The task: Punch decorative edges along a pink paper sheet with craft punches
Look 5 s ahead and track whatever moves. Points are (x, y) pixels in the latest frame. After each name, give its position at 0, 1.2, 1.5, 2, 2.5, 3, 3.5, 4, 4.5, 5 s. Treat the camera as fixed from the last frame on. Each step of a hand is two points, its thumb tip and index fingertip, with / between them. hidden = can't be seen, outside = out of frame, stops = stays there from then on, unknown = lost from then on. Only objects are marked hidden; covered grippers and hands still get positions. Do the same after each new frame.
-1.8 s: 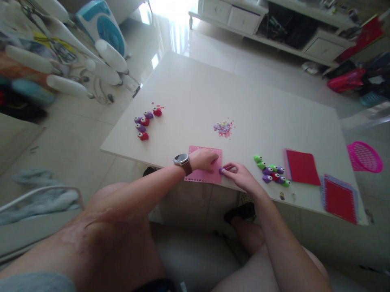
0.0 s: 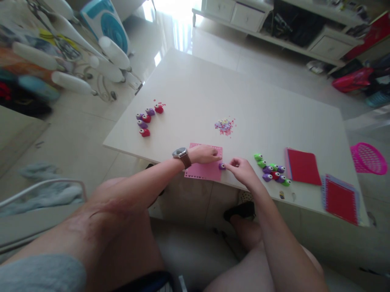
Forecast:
purple craft punch: (222, 166) (251, 170) (259, 171) stops
left hand: (223, 159)/(212, 162) (221, 157)/(210, 161) (220, 157)/(210, 161) (221, 157)/(211, 160) (221, 157)/(211, 161) (220, 158)/(210, 161) (219, 158)/(212, 161) (216, 160)/(212, 162) (209, 143)/(207, 145) (166, 131)/(163, 127)
right hand: (222, 165)/(228, 169) (238, 169)/(233, 163) (230, 172)/(220, 165) (228, 168)/(224, 165) (228, 167)/(224, 161) (238, 168)/(240, 168) (230, 171)/(231, 162) stops

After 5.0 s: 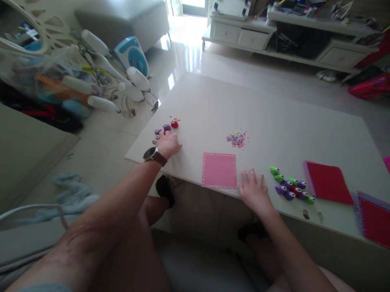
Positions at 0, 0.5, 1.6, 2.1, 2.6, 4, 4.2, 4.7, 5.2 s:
red craft punch: hidden hidden (251, 172) (247, 172) (242, 174) (236, 183) stops
left hand: (181, 143)/(177, 140) (185, 149)/(191, 146) (222, 164)/(223, 156) (220, 156)/(226, 157) (222, 155)/(230, 155) (225, 179)/(222, 175) (225, 180)/(222, 175) (226, 180)/(222, 174) (238, 179)/(223, 174)
right hand: (241, 184)/(243, 173) (241, 182)/(243, 173) (249, 170)/(248, 167) (242, 173)/(245, 170) (239, 177)/(240, 173) (235, 181)/(235, 181) (235, 181)/(236, 181) (235, 179)/(235, 180) (233, 179)/(240, 181)

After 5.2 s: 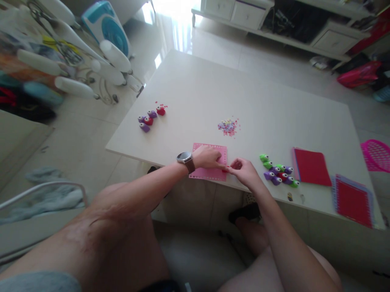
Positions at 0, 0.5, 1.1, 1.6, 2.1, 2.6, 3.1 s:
red craft punch: (225, 170) (225, 170) (228, 169) (239, 166) (261, 171) stops
left hand: (229, 167)/(214, 164) (231, 167)/(215, 163) (228, 159)/(214, 162) stops
right hand: (224, 168)/(231, 169) (222, 168)/(232, 171) (228, 169)/(233, 166) (239, 168)/(237, 167) (259, 170)/(258, 167) (235, 174)/(225, 171) (239, 170)/(231, 169)

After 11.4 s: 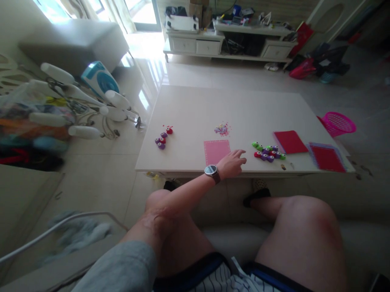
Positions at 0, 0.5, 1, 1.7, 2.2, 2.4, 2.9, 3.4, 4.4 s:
purple craft punch: (163, 135) (163, 135) (163, 135) (170, 133) (218, 139) (239, 145) (244, 151) (240, 155) (237, 158)
left hand: (239, 166)/(245, 164) (238, 165)/(244, 164) (206, 140)/(208, 136) (169, 138)/(167, 136) (214, 144)/(212, 137) (236, 153)/(234, 145) (232, 162)/(227, 161) (225, 170)/(224, 170) (225, 168)/(226, 170)

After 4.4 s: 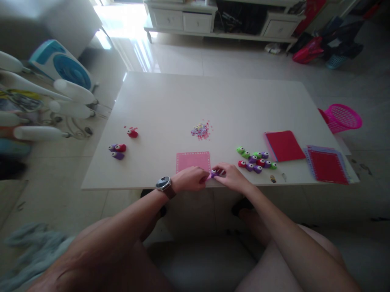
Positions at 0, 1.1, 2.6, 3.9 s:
purple craft punch: (213, 174) (215, 176) (212, 176) (234, 167)
left hand: (202, 182)/(202, 185) (201, 178)/(200, 177) (213, 175)/(201, 175) (205, 170)/(201, 174)
right hand: (216, 176)/(211, 173) (215, 180)/(214, 173) (210, 175)/(215, 174) (235, 167)/(232, 167)

